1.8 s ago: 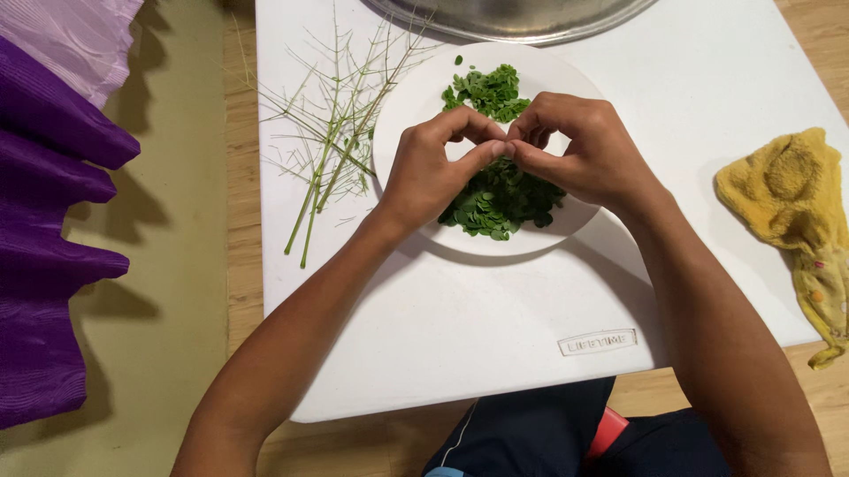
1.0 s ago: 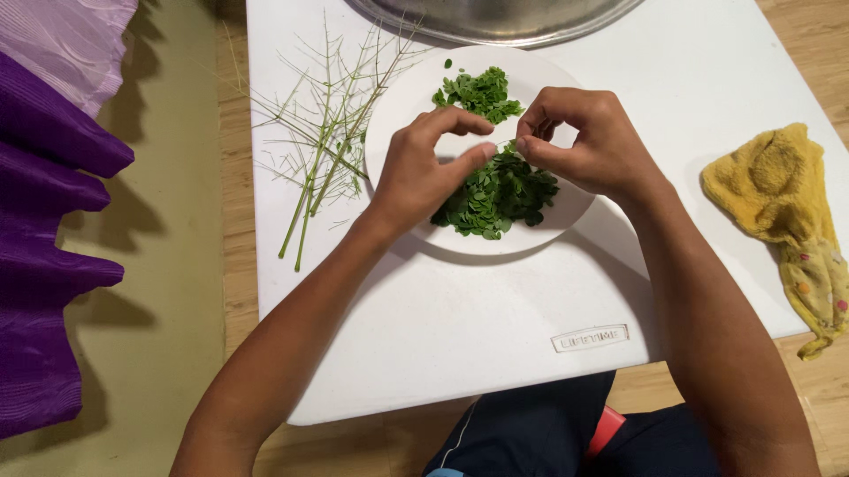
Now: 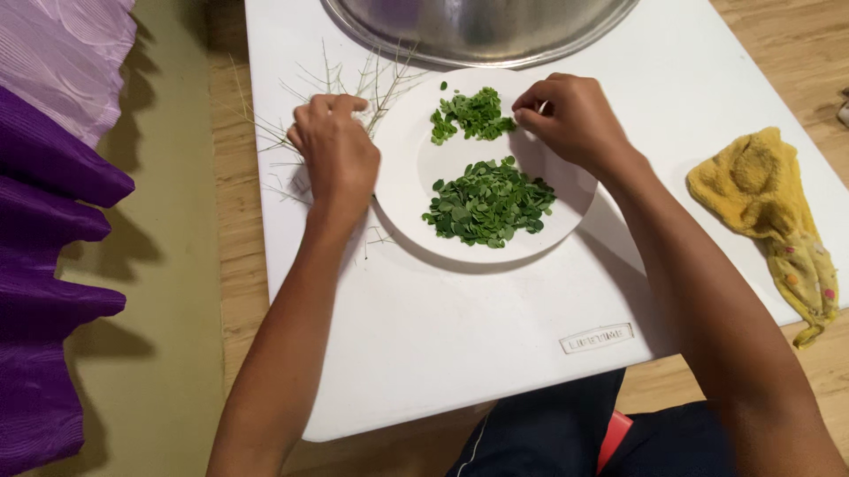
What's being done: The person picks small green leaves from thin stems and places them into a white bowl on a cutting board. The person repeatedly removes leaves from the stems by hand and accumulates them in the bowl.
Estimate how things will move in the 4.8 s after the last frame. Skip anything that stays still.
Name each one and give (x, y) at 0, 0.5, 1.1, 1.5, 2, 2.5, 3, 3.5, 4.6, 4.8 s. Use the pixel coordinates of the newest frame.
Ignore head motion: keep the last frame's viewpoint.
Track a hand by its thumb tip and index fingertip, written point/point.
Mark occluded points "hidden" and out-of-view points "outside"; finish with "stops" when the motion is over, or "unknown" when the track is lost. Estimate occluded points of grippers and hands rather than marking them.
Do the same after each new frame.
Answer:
small leafy sprig: hidden (503, 119) (485, 158) (500, 154) (497, 160) (488, 166) (478, 165) (482, 160) hidden hidden
left hand: (352, 131)/(360, 106) (400, 131)/(408, 114) (481, 160)/(475, 149) (473, 160)/(468, 152) (475, 165)/(474, 148) (476, 175)/(475, 161) (469, 167)/(462, 168) (471, 162)/(468, 148) (439, 142)/(435, 144) (356, 128)/(352, 123)
right hand: (520, 114)/(518, 113) (512, 114)/(513, 111) (492, 157)/(496, 150) (512, 147)/(514, 145) (508, 154)/(511, 151) (505, 168)/(507, 161) (494, 171)/(496, 163) (495, 159)/(494, 155) (494, 144)/(492, 141) (485, 106)/(484, 103)

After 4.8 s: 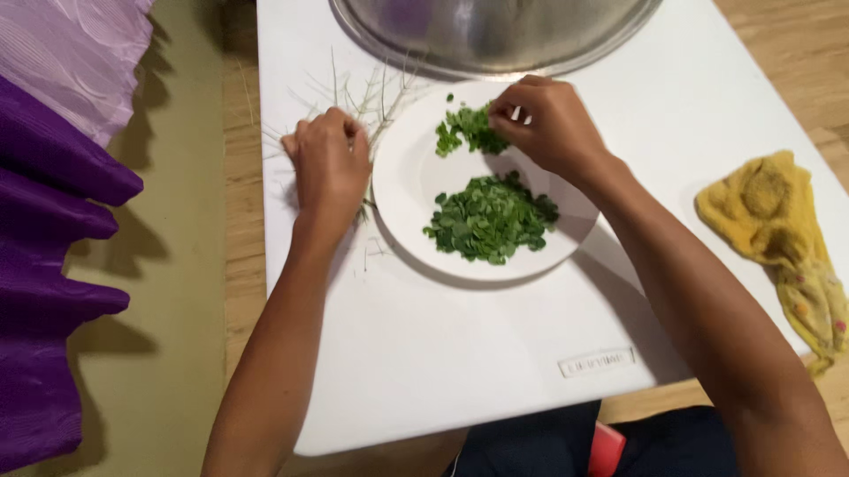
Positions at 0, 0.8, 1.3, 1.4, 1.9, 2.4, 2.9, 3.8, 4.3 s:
small leafy sprig: hidden hidden hidden hidden (512, 122) (499, 132) (478, 166) (491, 173) hidden
left hand: (363, 134)/(359, 129) (393, 156)/(408, 128) (466, 162)/(457, 137) (459, 163)/(455, 142) (436, 170)/(450, 155) (456, 169)/(453, 143) (474, 171)/(469, 163) (478, 179)/(470, 177) (378, 137)/(380, 124)
right hand: (494, 116)/(493, 112) (489, 92)/(491, 89) (504, 111)/(506, 101) (509, 98)/(508, 90) (523, 111)/(525, 97) (509, 131)/(505, 116) (490, 162)/(485, 141) (511, 166)/(503, 153) (535, 142)/(533, 134)

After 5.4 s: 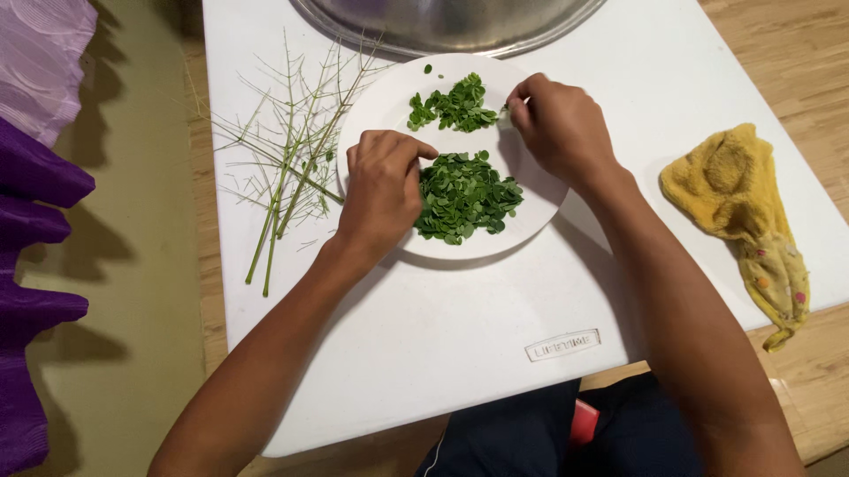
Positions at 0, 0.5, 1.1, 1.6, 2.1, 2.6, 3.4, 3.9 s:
white plate: (452, 156) (452, 156) (452, 156) (452, 156) (452, 156) (476, 163) (495, 164) (495, 164)
small leafy sprig: (495, 115) (452, 145) (465, 139) (475, 137) hidden hidden hidden hidden
small leafy sprig: hidden hidden hidden hidden hidden (509, 122) (489, 133) (475, 157)
left hand: (418, 164)/(430, 158) (468, 165)/(450, 126) (450, 165)/(446, 155) (456, 167)/(445, 139) (395, 134)/(398, 125) (377, 142)/(381, 125) (431, 158)/(426, 135) (464, 167)/(460, 158)
right hand: (510, 101)/(516, 104) (467, 133)/(461, 144) (477, 124)/(475, 140) (485, 124)/(481, 140) (491, 149)/(483, 157) (528, 134)/(518, 117) (495, 124)/(494, 123) (488, 150)/(486, 147)

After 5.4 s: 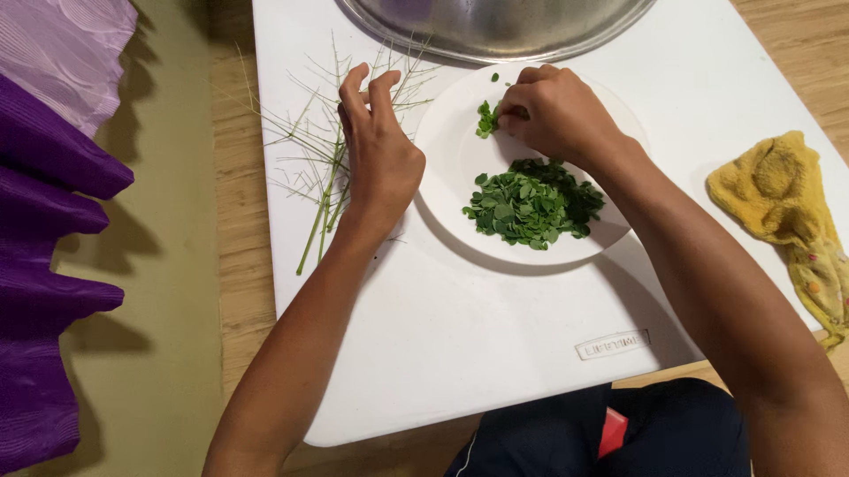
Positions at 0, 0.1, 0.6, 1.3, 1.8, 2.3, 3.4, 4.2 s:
small leafy sprig: (492, 121) (495, 117) (493, 113) (506, 141) (512, 146) (500, 149) (507, 155) hidden
left hand: (390, 150)/(394, 77) (390, 150)/(395, 80) (399, 156)/(415, 92) (507, 164)/(499, 130) (498, 156)/(494, 145) (505, 158)/(492, 143) (505, 162)/(495, 156) (387, 133)/(400, 111)
right hand: (505, 119)/(503, 111) (505, 111)/(506, 105) (505, 109)/(507, 106) (511, 136)/(518, 137) (532, 143)/(536, 138) (521, 150)/(516, 137) (517, 151)/(518, 147) (566, 120)/(565, 115)

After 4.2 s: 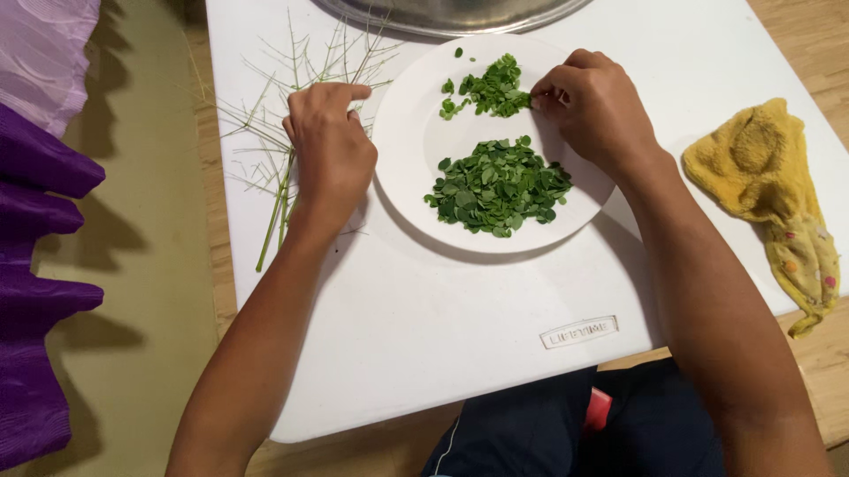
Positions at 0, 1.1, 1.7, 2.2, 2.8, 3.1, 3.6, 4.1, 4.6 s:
small leafy sprig: (525, 101) (519, 89) (475, 144) (488, 130) (487, 150) (498, 141) (491, 149) hidden hidden
left hand: (353, 120)/(365, 95) (411, 135)/(421, 115) (477, 151)/(473, 142) (473, 143)/(469, 136) (485, 155)/(478, 148) (480, 154)/(475, 150) (485, 162)/(479, 155) (375, 102)/(373, 98) (421, 135)/(426, 123)
right hand: (542, 98)/(541, 93) (527, 85)/(530, 81) (486, 146)/(491, 136) (509, 131)/(516, 127) (495, 157)/(504, 144) (513, 137)/(521, 129) (505, 151)/(510, 143) (550, 104)/(552, 98) (558, 100)/(560, 90)

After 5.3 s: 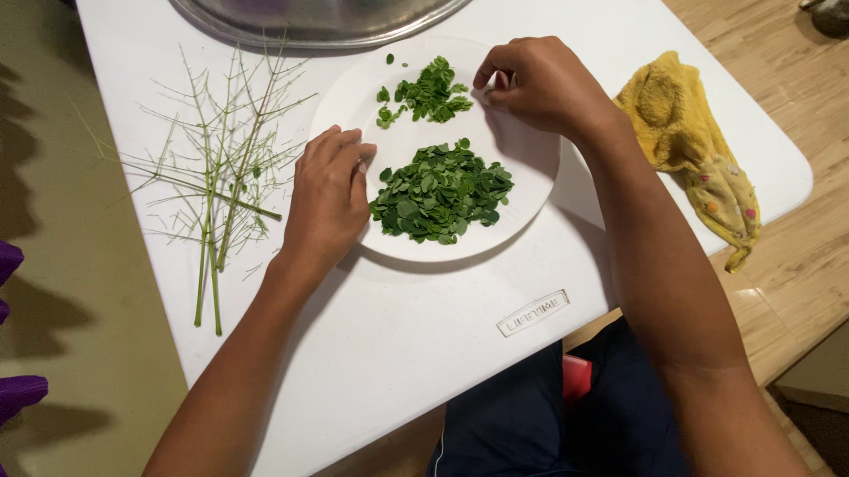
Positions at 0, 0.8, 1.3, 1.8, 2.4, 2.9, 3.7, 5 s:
white plate: (434, 150) (434, 150) (434, 150) (441, 149) (467, 175) stops
small leafy sprig: hidden hidden hidden hidden (456, 92) (461, 85) (463, 71) (421, 170)
left hand: (360, 168)/(370, 156) (367, 169)/(373, 152) (368, 169)/(373, 151) (371, 174)/(376, 154) (383, 199)/(401, 194) (377, 194)/(395, 183) (381, 180)/(388, 162) (415, 180)/(411, 172)
right hand: (485, 97)/(481, 82) (485, 92)/(482, 80) (486, 90)/(484, 80) (487, 94)/(486, 85) (475, 93)/(468, 83) (469, 71)/(478, 71) (475, 59)/(489, 66) (431, 171)/(423, 162)

